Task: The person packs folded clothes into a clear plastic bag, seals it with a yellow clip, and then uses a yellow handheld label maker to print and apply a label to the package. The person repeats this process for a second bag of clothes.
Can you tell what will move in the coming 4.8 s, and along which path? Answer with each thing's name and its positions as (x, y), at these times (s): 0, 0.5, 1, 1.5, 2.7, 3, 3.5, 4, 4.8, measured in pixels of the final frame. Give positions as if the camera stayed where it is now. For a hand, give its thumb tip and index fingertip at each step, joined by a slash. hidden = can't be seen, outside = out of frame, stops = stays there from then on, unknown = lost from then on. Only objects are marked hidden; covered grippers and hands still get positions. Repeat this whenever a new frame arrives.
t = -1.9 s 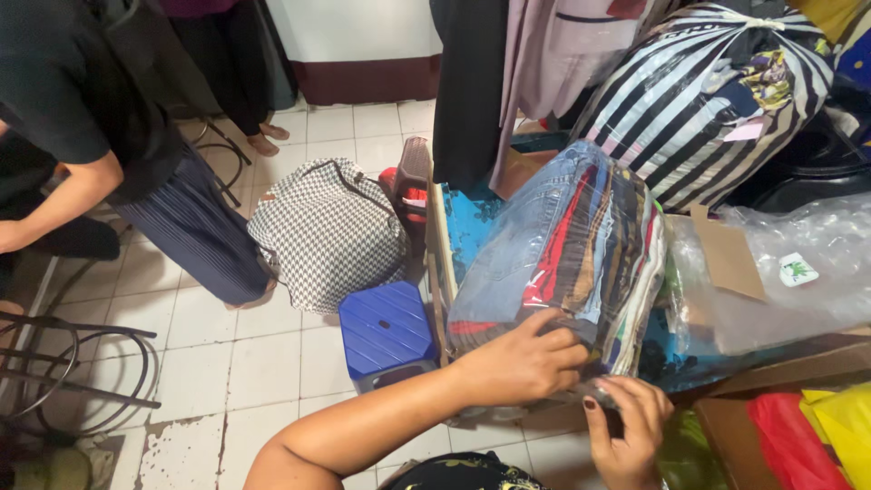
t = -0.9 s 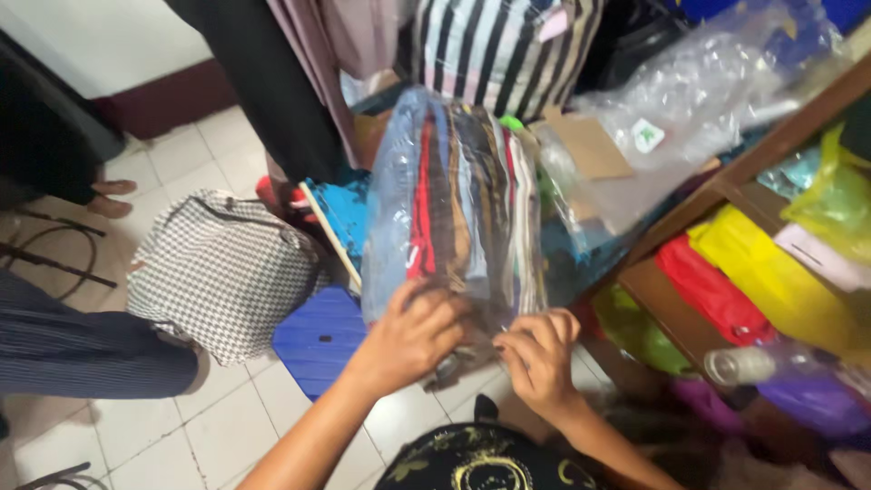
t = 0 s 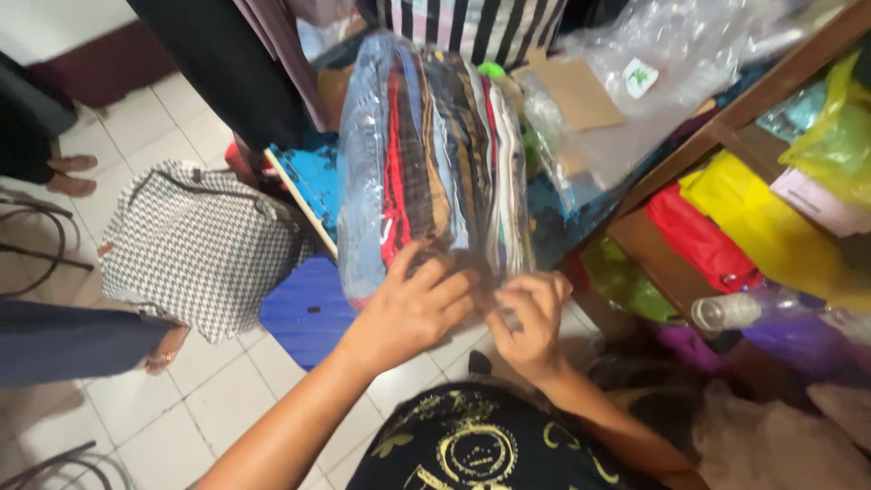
clear plastic bag of folded clothes: (433, 177) (447, 166) (445, 162) (440, 167) (433, 178) (430, 177) (427, 182) (425, 186) (423, 189)
yellow stapler: hidden hidden hidden (516, 303) (487, 307) (478, 299) (492, 310) (451, 299) (451, 291)
left hand: (455, 317)/(471, 296) (467, 310)/(476, 292) (409, 286)/(427, 276) (422, 298)/(435, 282) (437, 300)/(446, 283) (435, 297)/(442, 285) (425, 295)/(434, 281) (423, 292)/(433, 283) (409, 292)/(409, 275)
right hand: (488, 308)/(501, 295) (500, 305)/(499, 297) (510, 232)/(505, 219) (512, 322)/(511, 263) (473, 312)/(490, 274) (466, 300)/(476, 277) (474, 312)/(488, 278) (450, 302)/(445, 270) (440, 293)/(442, 272)

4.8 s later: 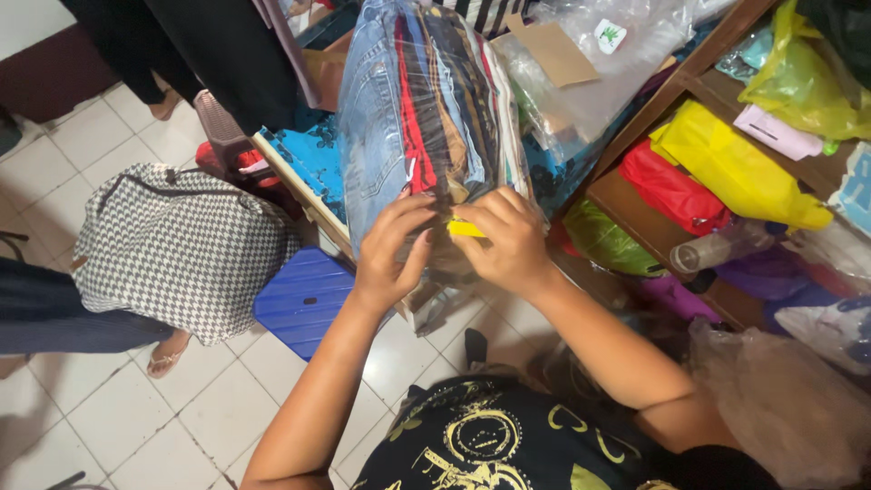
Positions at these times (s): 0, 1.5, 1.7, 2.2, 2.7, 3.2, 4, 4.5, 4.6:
clear plastic bag of folded clothes: (433, 129) (453, 178) (494, 192) (410, 196) (428, 205) (406, 199) (395, 195) (389, 190) (389, 190)
yellow stapler: (467, 229) (560, 201) (617, 208) (413, 202) (540, 195) (523, 206) stops
left hand: (427, 233)/(427, 214) (366, 197)/(346, 167) (386, 252)/(381, 219) (359, 306)/(361, 292) (288, 277)/(319, 271) (308, 240)/(310, 197) (354, 219)/(331, 160) (253, 311)/(274, 285) (281, 330)/(271, 302)
right hand: (455, 233)/(457, 210) (551, 204)/(545, 207) (599, 208)/(596, 207) (378, 217)/(409, 155) (511, 201)/(530, 173) (518, 217)/(536, 182) (426, 241)/(435, 184) (504, 280)/(499, 260) (516, 281)/(512, 266)

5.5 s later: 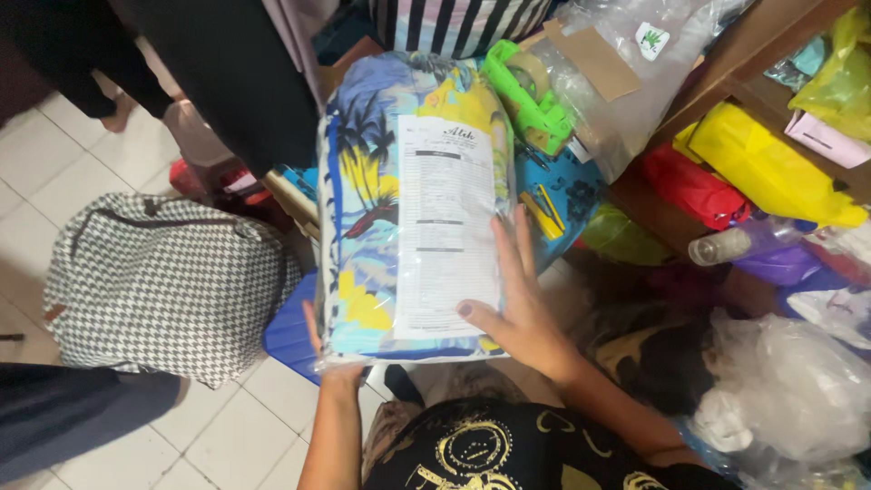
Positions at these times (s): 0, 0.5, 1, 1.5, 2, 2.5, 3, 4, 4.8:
clear plastic bag of folded clothes: (415, 211) (418, 196) (457, 163) (491, 152) (491, 163) (496, 158) (485, 164) (498, 161) (506, 158)
yellow stapler: (543, 211) (543, 211) hidden hidden hidden hidden hidden hidden (592, 291)
left hand: (309, 302)/(348, 280) (284, 356)/(324, 303) (461, 281)/(363, 235) (480, 280)/(420, 208) (561, 294)/(579, 268) (570, 282)/(583, 270) (553, 295)/(558, 279) (541, 270)/(533, 268) (560, 265)/(559, 243)
right hand: (461, 304)/(494, 219) (533, 257)/(531, 198) (545, 225)/(541, 192) (558, 269)/(563, 255) (574, 274)/(575, 259) (560, 292)/(566, 283) (557, 284)/(558, 269) (518, 197)/(512, 207) (548, 305)/(556, 261)

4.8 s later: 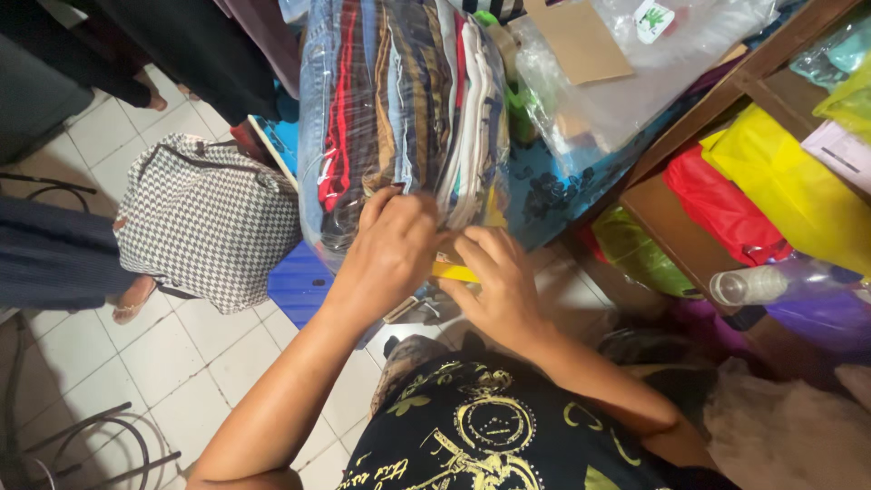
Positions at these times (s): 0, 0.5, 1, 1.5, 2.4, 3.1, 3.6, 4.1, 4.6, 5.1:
clear plastic bag of folded clothes: (404, 125) (405, 123) (404, 124) (406, 126) (398, 122) (395, 142) stops
yellow stapler: (456, 271) (459, 269) (440, 266) (441, 256) (512, 261) (537, 330) (523, 357) (537, 307) (628, 303) (661, 306)
left hand: (440, 241)/(439, 219) (413, 260)/(425, 238) (420, 254)/(423, 235) (411, 257)/(421, 241) (404, 269)/(412, 236) (525, 322)/(534, 330) (527, 301)/(539, 336) (548, 243)/(554, 269) (643, 235)/(653, 266) (654, 226)/(682, 266)
right hand: (443, 283)/(452, 240) (447, 280)/(454, 234) (440, 278)/(441, 246) (447, 263)/(440, 237) (506, 294)/(513, 235) (529, 335)/(572, 313) (485, 380)/(516, 375) (503, 368)/(538, 345) outside outside

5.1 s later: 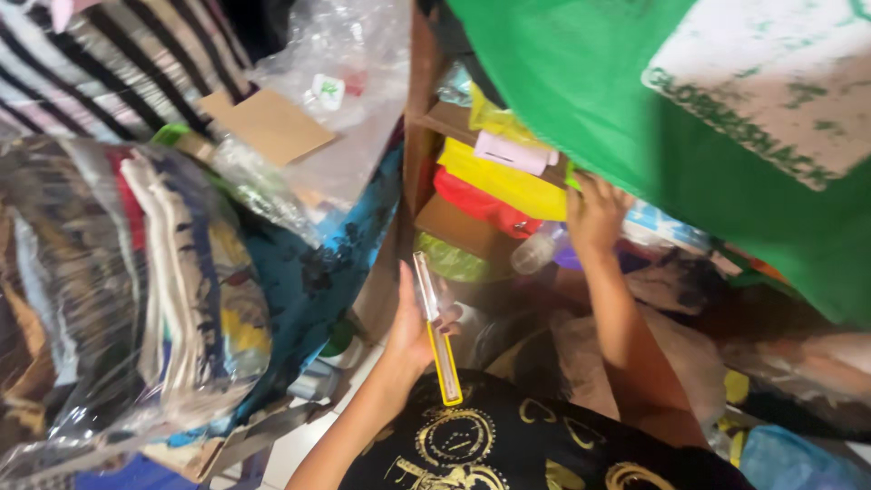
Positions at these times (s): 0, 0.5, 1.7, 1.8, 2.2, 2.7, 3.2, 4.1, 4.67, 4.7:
yellow stapler: (437, 329) (388, 358) outside outside outside outside (258, 486) outside stops
small green staple box: (573, 177) (380, 332) outside outside outside outside outside outside outside outside
left hand: (402, 267)/(436, 289) (385, 309)/(404, 295) (212, 468)/(241, 432) (211, 470)/(238, 431) (216, 461)/(243, 434) (234, 459)/(265, 419) (249, 437)/(288, 428) (245, 446)/(288, 440) (253, 448)/(286, 437) (254, 448)/(286, 437)
right hand: (571, 190)/(575, 175) (428, 329)/(422, 328) outside/(231, 482) outside/(229, 482) outside (215, 479)/(195, 462) (222, 477)/(204, 471) outside/(198, 485) (241, 478)/(231, 468) (243, 475)/(233, 466)

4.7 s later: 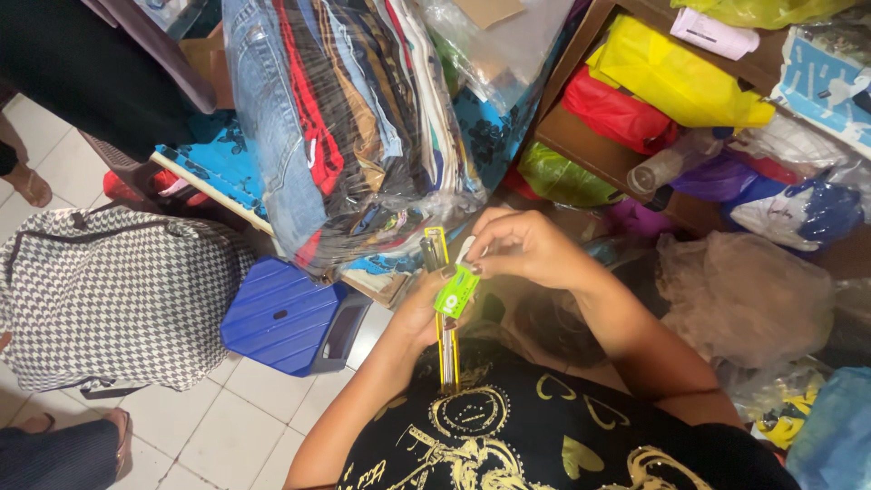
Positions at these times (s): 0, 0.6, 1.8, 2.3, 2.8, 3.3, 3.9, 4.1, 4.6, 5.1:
yellow stapler: (444, 316) (441, 312) (531, 220) (508, 208) (503, 215) (542, 212) (549, 217) stops
small green staple box: (456, 287) (452, 280) (575, 193) (534, 140) (464, 132) (498, 101) stops
left hand: (452, 268)/(469, 269) (443, 263)/(477, 267) (552, 191)/(564, 180) (499, 168)/(507, 160) (496, 182)/(506, 176) (508, 170)/(544, 176) (518, 170)/(546, 185) (519, 168)/(547, 184) (524, 169)/(545, 186) (527, 166)/(548, 183)
right hand: (479, 268)/(469, 259) (492, 249)/(487, 248) (590, 199)/(576, 217) (539, 152)/(535, 161) (470, 140)/(479, 120) (561, 152)/(550, 140) (570, 145)/(555, 137) (565, 150)/(553, 143) stops

